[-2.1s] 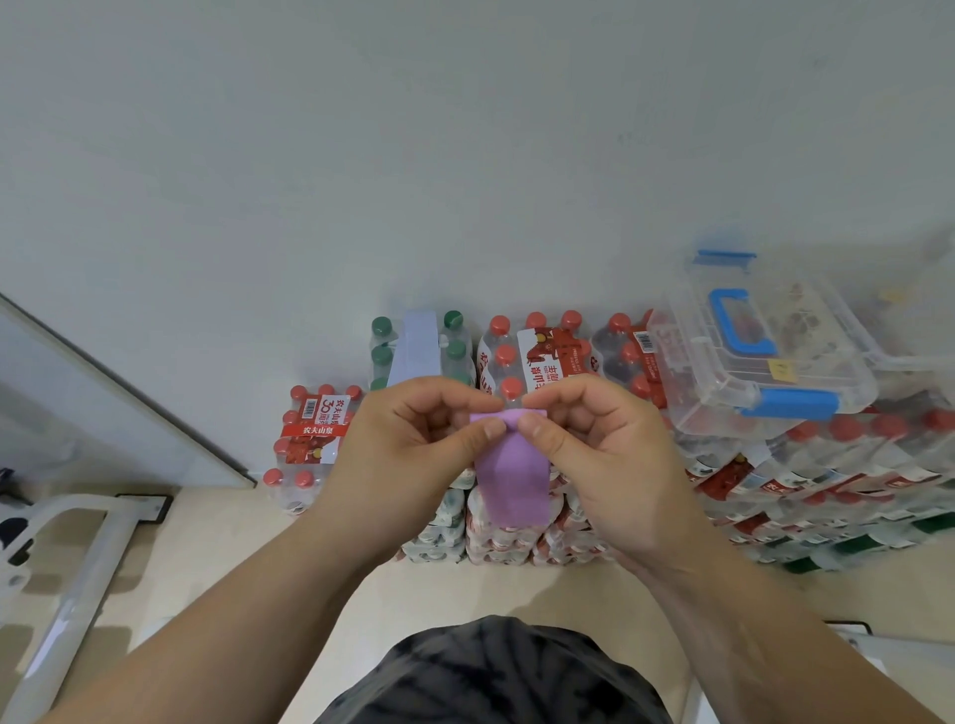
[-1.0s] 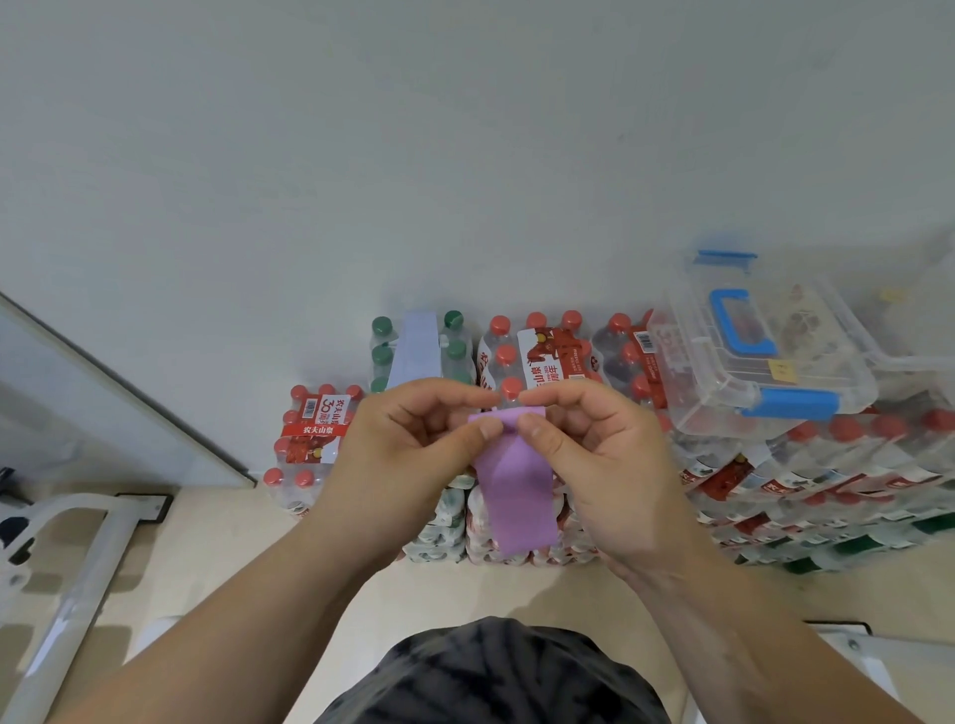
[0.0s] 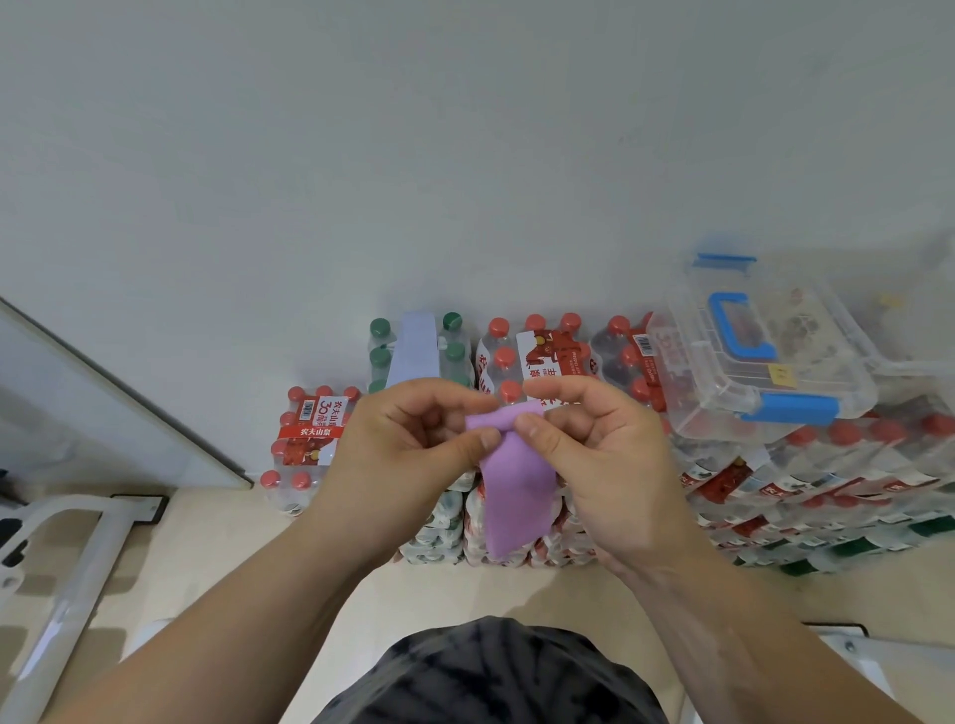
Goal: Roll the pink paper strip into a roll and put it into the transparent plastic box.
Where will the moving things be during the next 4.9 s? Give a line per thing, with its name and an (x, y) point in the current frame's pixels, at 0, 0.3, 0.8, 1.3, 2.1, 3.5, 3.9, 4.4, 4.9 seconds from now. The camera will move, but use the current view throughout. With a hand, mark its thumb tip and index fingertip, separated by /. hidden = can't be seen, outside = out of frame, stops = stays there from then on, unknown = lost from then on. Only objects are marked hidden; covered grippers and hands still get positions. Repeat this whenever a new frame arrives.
pink paper strip: (516, 478) (517, 459) (513, 459) (510, 465) (515, 460) (512, 451) stops
left hand: (497, 436)/(501, 407) (497, 423)/(503, 404) (498, 415)/(504, 401) (491, 426)/(490, 417) (494, 424)/(499, 402) (493, 413)/(497, 391) (494, 417)/(500, 395) (509, 423)/(509, 396) (508, 426)/(510, 391)
right hand: (520, 417)/(525, 386) (525, 420)/(527, 382) (524, 411)/(521, 391) (513, 421)/(520, 367) (527, 411)/(526, 377) (529, 409)/(524, 380) (532, 405)/(529, 386) stops

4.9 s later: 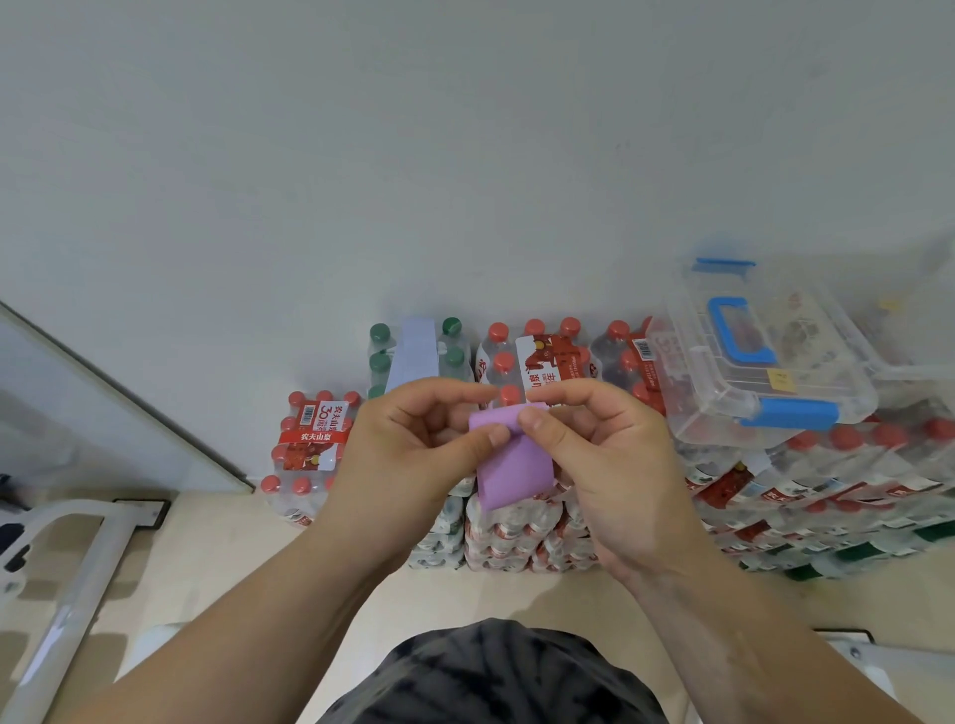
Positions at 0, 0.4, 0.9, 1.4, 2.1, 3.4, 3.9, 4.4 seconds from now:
pink paper strip: (513, 455) (515, 445) (513, 434) (510, 433) (590, 426) (680, 339) (716, 328) (749, 341)
small transparent box with blue latches: (751, 381) (751, 381) (751, 381) (751, 381) (751, 381) (751, 381) (751, 381) (716, 373)
transparent box lid with blue handle: (764, 346) (764, 346) (764, 346) (764, 346) (764, 346) (764, 346) (764, 346) (744, 344)
left hand: (503, 433)/(505, 399) (507, 432)/(509, 399) (502, 426)/(503, 400) (504, 437)/(505, 410) (585, 437)/(593, 415) (705, 346)/(693, 358) (718, 341)/(723, 334) (762, 346)/(755, 349)
right hand: (530, 416)/(529, 399) (530, 412)/(526, 395) (528, 416)/(530, 401) (535, 425)/(529, 408) (608, 429)/(607, 408) (693, 335)/(701, 322) (794, 392)/(810, 379) (803, 422)/(804, 401)

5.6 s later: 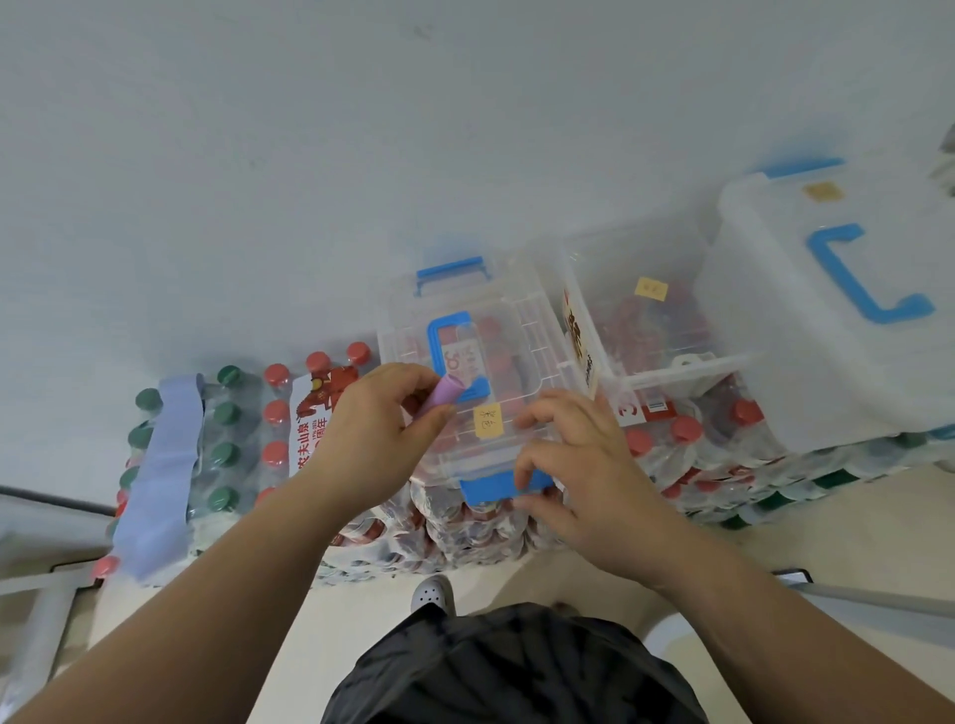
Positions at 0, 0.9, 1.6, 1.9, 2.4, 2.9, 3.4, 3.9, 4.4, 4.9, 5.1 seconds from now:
pink paper strip: (442, 394) (419, 375) (331, 407) (305, 417) (185, 360) (258, 323) (258, 363) (213, 383) (248, 394) (214, 387) (208, 382)
small transparent box with blue latches: (477, 388) (478, 383) (478, 365) (455, 381) (373, 415) (391, 398) (394, 400) (391, 396) (384, 398) (359, 396) (351, 397)
transparent box lid with blue handle: (477, 369) (476, 366) (473, 343) (447, 362) (361, 395) (380, 380) (389, 386) (383, 383) (372, 382) (359, 373) (349, 372)
left hand: (457, 388)/(446, 404) (423, 387)/(431, 381) (334, 411)/(352, 418) (307, 408)/(315, 447) (185, 353)/(197, 381) (253, 324)/(256, 329) (272, 371)/(252, 377) (226, 391)/(211, 400) (285, 483)/(251, 407) (275, 462)/(217, 408) (268, 460)/(214, 402)
right hand: (517, 501)/(520, 484) (544, 456)/(543, 439) (510, 423)/(515, 404) (503, 462)/(479, 444) (421, 410)/(435, 392) (340, 429)/(376, 360) (290, 425)/(316, 360) (294, 414)/(326, 363) (320, 380)/(361, 392) (279, 402)/(345, 365) (269, 447)/(342, 365)

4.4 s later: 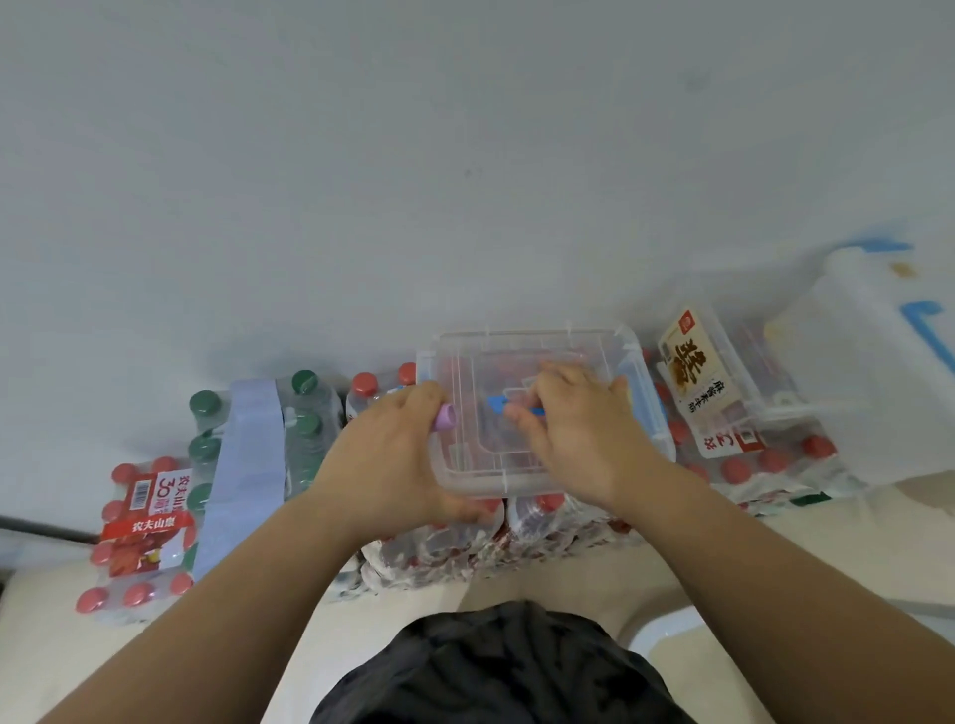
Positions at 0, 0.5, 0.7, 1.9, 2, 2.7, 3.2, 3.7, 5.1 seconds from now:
pink paper strip: (443, 417) (407, 407) (406, 402) (518, 270) (549, 290) (799, 347) (838, 371) (637, 346) (579, 382)
transparent box lid with blue handle: (540, 408) (528, 398) (524, 396) (623, 272) (696, 312) (895, 321) (876, 332) stops
left hand: (496, 514)/(445, 431) (480, 492)/(411, 430) (480, 490)/(415, 424) (610, 270)/(532, 300) (627, 283)/(560, 316) (826, 347)/(801, 370) (858, 369)/(846, 393) (651, 341)/(639, 373) (575, 384)/(570, 401)
right hand: (507, 404)/(534, 417) (482, 427)/(538, 391) (488, 477)/(535, 391) (679, 368)/(695, 323) (742, 352)/(757, 314) outside outside (738, 358)/(745, 307) (621, 405)/(617, 357)

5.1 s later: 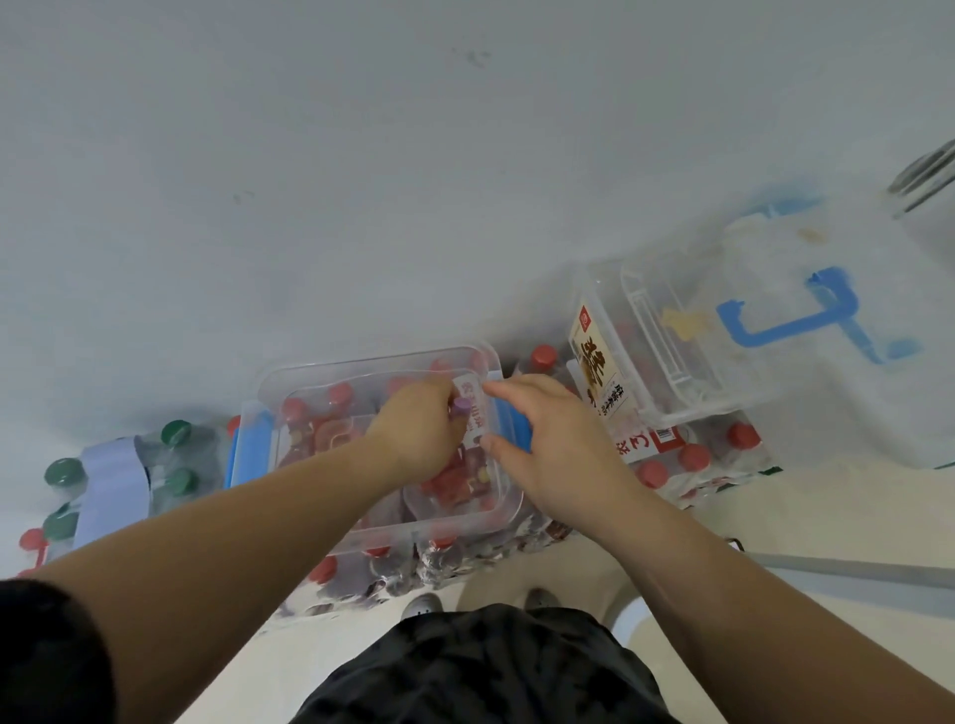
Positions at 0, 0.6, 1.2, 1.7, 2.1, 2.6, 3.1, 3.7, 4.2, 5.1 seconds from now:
transparent box lid with blue handle: (776, 316) (776, 316) (776, 316) (772, 309) (756, 314) (750, 270) (535, 286) (392, 417) (401, 421) (402, 431)
left hand: (458, 405)/(451, 426) (464, 416)/(474, 400) (448, 430)/(461, 420) (573, 329)/(587, 332) (668, 366)/(684, 353) (656, 342)/(680, 297) (365, 269)/(374, 278) (236, 416)/(201, 396) (254, 415)/(238, 394) (261, 446)/(239, 428)
right hand: (488, 434)/(485, 377) (488, 435)/(486, 377) (484, 432)/(488, 373) (625, 442)/(655, 375) (734, 419)/(717, 406) (837, 359)/(785, 359) (696, 304)/(847, 136) (476, 387)/(492, 362) (483, 382)/(477, 375) (471, 413)/(477, 412)

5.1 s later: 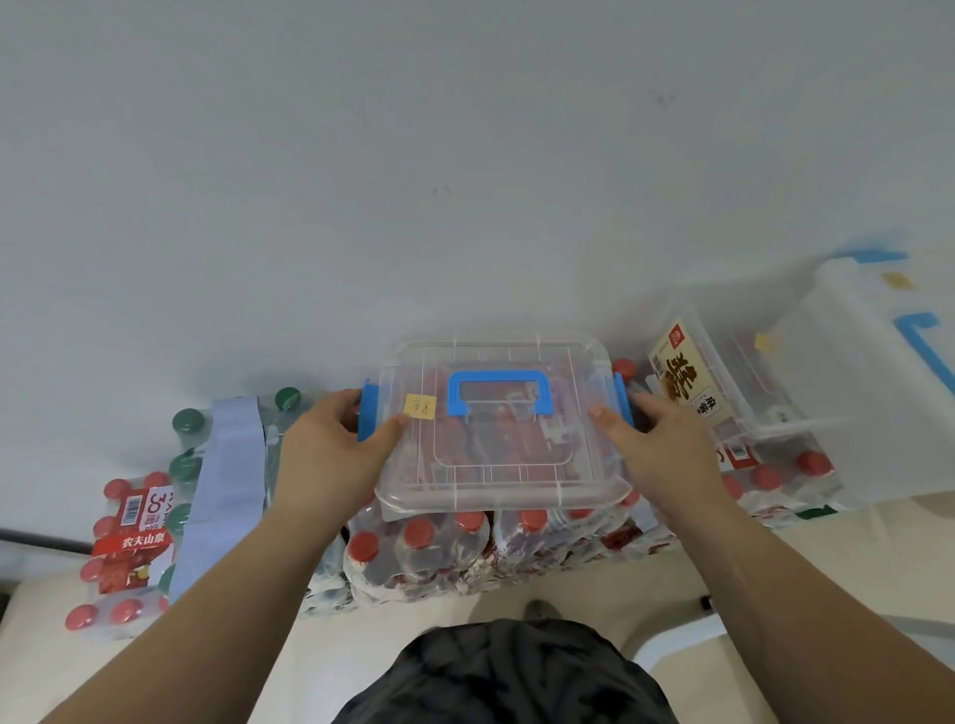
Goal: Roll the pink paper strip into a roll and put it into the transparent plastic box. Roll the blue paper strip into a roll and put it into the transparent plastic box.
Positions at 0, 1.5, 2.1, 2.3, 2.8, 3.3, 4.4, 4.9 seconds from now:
blue paper strip: (224, 493) (224, 493) (224, 493) (224, 493) (224, 493) (215, 522) (159, 610) outside
small transparent box with blue latches: (497, 437) (592, 422) (600, 411) (605, 406) (633, 406) stops
transparent box lid with blue handle: (500, 419) (603, 398) (619, 393) (622, 392) (643, 388) stops
left hand: (405, 409)/(379, 393) (584, 444)/(543, 377) (576, 406)/(555, 355) (552, 405)/(510, 359) (313, 448)/(287, 420) (208, 426)/(199, 394) (222, 528)/(201, 542) (347, 662)/(371, 654)
right hand: (592, 402)/(593, 403) (660, 466)/(690, 463) (645, 439)/(641, 396) (615, 415)/(615, 366) (369, 456)/(370, 394) (227, 450)/(251, 415) (227, 514)/(215, 525) (403, 638)/(388, 643)

